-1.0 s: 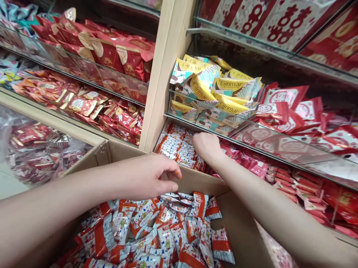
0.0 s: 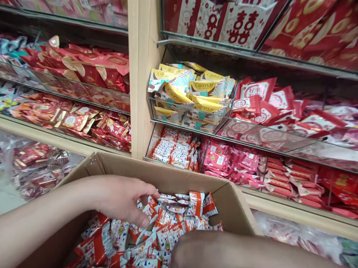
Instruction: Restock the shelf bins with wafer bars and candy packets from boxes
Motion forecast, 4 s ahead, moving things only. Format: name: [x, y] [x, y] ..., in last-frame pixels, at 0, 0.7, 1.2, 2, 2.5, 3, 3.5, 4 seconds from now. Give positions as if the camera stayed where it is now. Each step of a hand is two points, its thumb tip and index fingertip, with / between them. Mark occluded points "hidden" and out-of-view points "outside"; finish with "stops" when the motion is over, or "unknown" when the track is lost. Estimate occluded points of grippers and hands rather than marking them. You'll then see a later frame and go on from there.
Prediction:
white and orange candy packet: hidden [172, 188] [171, 194] [176, 147] hidden hidden hidden hidden
left hand: [148, 226]/[161, 197] [174, 191]/[175, 163] [174, 188]/[171, 190] [166, 174]/[165, 174] [164, 201]/[170, 195] [160, 203]/[166, 196] [149, 216]/[158, 201] [151, 228]/[159, 205]

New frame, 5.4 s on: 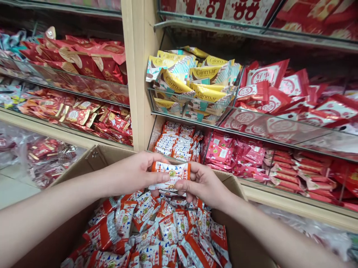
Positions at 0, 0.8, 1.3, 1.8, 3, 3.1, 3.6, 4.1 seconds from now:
white and orange candy packet: hidden hidden hidden hidden [140, 234] [147, 206] [163, 179] [173, 164]
left hand: [175, 176]/[175, 173] [164, 176]/[165, 160] [162, 177]/[166, 160] [160, 179]/[164, 163] [152, 219]/[166, 192] [150, 217]/[166, 192] [165, 169]/[163, 169] [168, 171]/[169, 152]
right hand: [175, 184]/[178, 177] [188, 138]/[185, 134] [185, 125]/[184, 120] [180, 135]/[182, 136] [164, 235]/[158, 235] [163, 215]/[157, 210] [174, 167]/[176, 167] [182, 155]/[188, 158]

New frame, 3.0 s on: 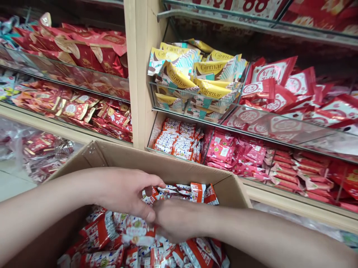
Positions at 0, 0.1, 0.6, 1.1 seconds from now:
white and orange candy packet: [138, 232] [146, 204] [163, 177] [173, 162]
left hand: [152, 217]/[166, 190] [149, 215]/[165, 190] [166, 167]/[163, 166] [169, 169]/[170, 150]
right hand: [163, 233]/[156, 232] [162, 213]/[156, 208] [175, 165]/[177, 165] [184, 152]/[189, 156]

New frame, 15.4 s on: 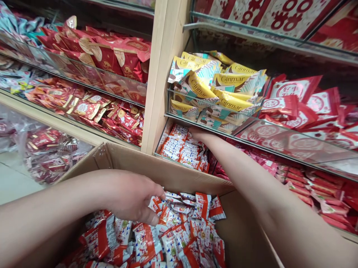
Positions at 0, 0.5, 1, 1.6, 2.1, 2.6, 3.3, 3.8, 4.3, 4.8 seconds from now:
white and orange candy packet: hidden hidden hidden [201, 158] [193, 147] hidden hidden hidden hidden hidden
white and orange candy packet: [169, 217] [169, 217] [169, 217] [173, 211] [176, 206] [176, 208] [174, 169] [184, 163] [199, 141] hidden
left hand: [160, 220]/[167, 198] [159, 222]/[165, 198] [158, 222]/[165, 197] [179, 183]/[199, 149] [179, 199]/[176, 201] [180, 198]/[177, 202] [179, 160]/[169, 170] [182, 148]/[169, 162] [175, 152]/[173, 146] [178, 164]/[177, 163]

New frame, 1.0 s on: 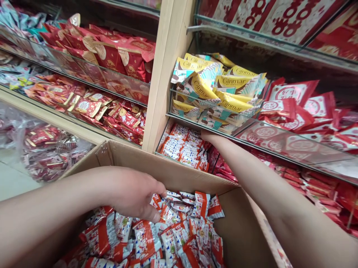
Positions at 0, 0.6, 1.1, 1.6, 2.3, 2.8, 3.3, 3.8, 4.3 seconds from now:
white and orange candy packet: hidden [202, 157] [194, 146] hidden hidden hidden hidden hidden hidden
white and orange candy packet: [169, 216] [174, 209] [178, 203] [177, 204] [176, 167] [185, 161] [199, 141] hidden hidden
left hand: [160, 218]/[166, 194] [181, 181]/[200, 147] [180, 196]/[177, 198] [181, 195]/[178, 199] [181, 158]/[171, 168] [184, 146]/[171, 160] [177, 150]/[175, 145] [180, 162]/[179, 161] [174, 175]/[172, 176]
right hand: [202, 124]/[199, 121] [210, 180]/[198, 168] [196, 152]/[194, 153] [189, 142]/[191, 140] [182, 167]/[178, 162] [198, 157]/[203, 167] [202, 142]/[203, 140] unknown

